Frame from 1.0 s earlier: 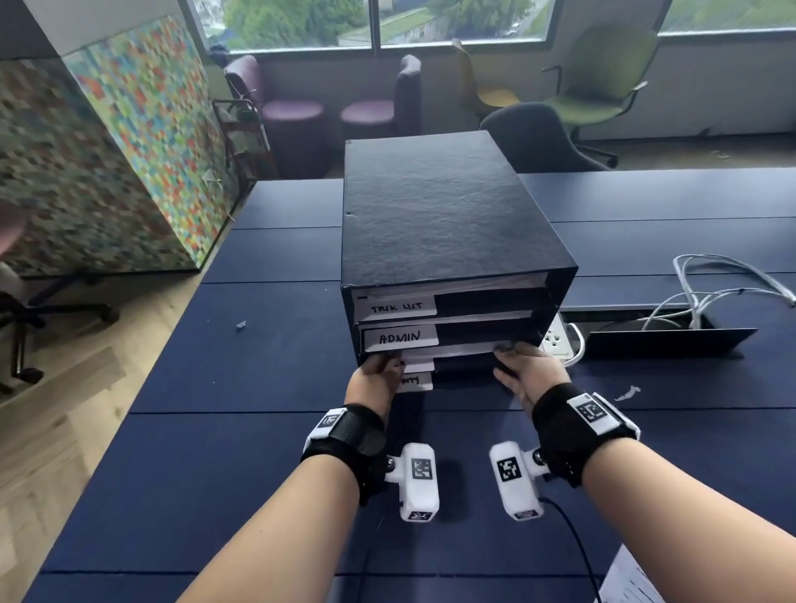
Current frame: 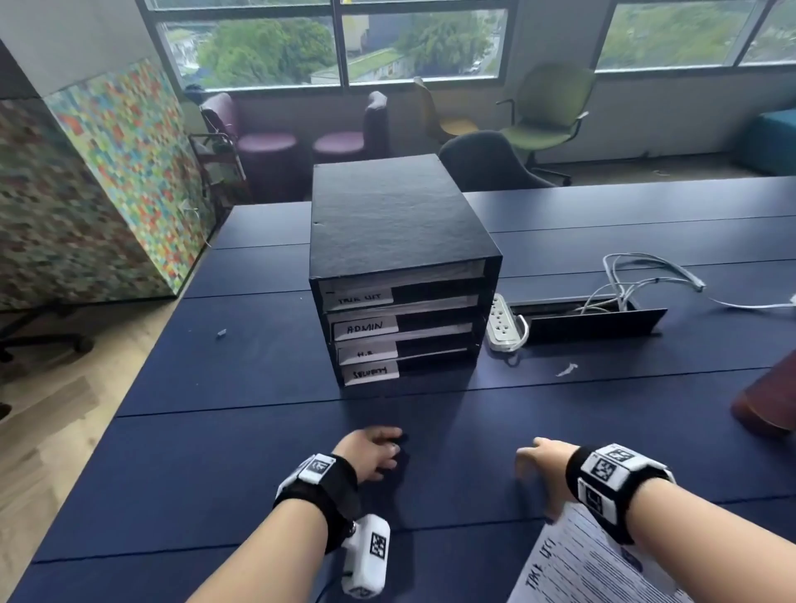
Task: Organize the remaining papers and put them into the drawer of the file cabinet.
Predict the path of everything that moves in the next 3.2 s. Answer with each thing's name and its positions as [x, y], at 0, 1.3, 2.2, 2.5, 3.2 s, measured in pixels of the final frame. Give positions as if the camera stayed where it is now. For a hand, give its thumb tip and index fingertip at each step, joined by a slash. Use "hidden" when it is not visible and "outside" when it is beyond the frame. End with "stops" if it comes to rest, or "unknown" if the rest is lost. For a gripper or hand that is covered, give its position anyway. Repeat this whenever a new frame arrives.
printed paper sheet with handwritten "Task List" heading: [587, 568] [465, 470] [422, 352] [413, 320] [407, 284]
left hand: [393, 449]/[401, 432] [397, 517]/[410, 504] [354, 390]/[362, 384] [349, 356]/[354, 351] [365, 303]/[370, 293]
right hand: [547, 520]/[518, 472] [480, 373]/[467, 369] [482, 387]/[478, 375] [456, 328]/[467, 327] [451, 287]/[455, 273]

